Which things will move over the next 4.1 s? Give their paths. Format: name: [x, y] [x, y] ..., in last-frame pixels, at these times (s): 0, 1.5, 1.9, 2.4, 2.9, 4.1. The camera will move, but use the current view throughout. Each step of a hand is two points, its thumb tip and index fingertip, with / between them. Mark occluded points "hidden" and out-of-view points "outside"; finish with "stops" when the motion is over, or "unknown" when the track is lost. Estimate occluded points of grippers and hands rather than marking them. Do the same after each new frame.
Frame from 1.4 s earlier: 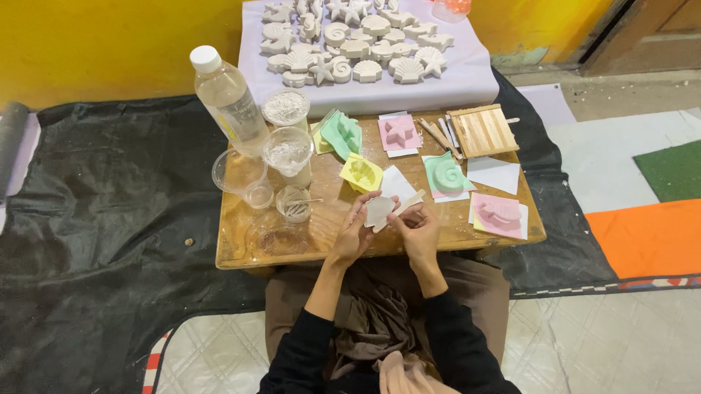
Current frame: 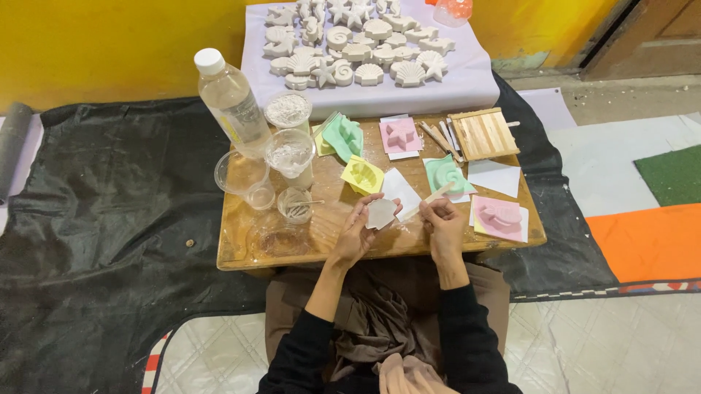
wooden popsicle stick: [427, 201] [422, 200] [397, 214] [385, 221] stops
left hand: [368, 205]/[381, 191] [363, 202]/[374, 189] [364, 202]/[366, 196] [377, 231]/[363, 189] [376, 238]/[366, 188] [364, 245]/[366, 188]
right hand: [419, 203]/[427, 207] [418, 203]/[421, 203] [392, 220]/[397, 216] [385, 221]/[388, 217] [382, 224]/[391, 227] [373, 225]/[381, 229]

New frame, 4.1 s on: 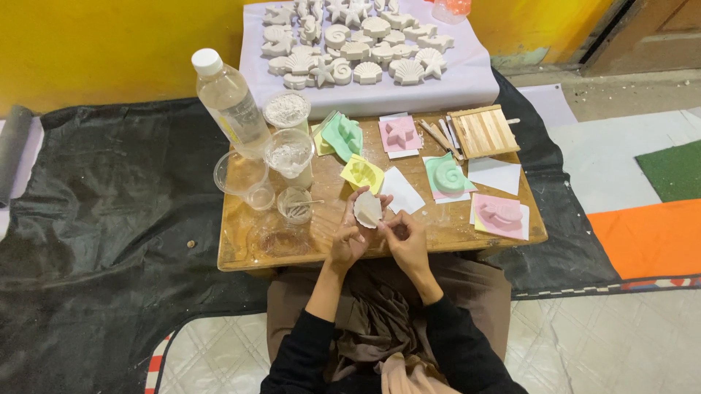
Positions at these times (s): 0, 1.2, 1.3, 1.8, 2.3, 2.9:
wooden popsicle stick: [382, 224] [385, 223] [388, 222] [394, 214] [393, 213] [400, 209]
left hand: [364, 244]/[365, 188] [363, 244]/[365, 188] [364, 243]/[366, 187] [366, 242]/[370, 188] [367, 214]/[362, 186] [372, 209]/[369, 184]
right hand: [373, 224]/[380, 228] [374, 222]/[382, 226] [386, 219]/[392, 222] [388, 212]/[393, 215] [394, 216]/[396, 220] [399, 208]/[402, 211]

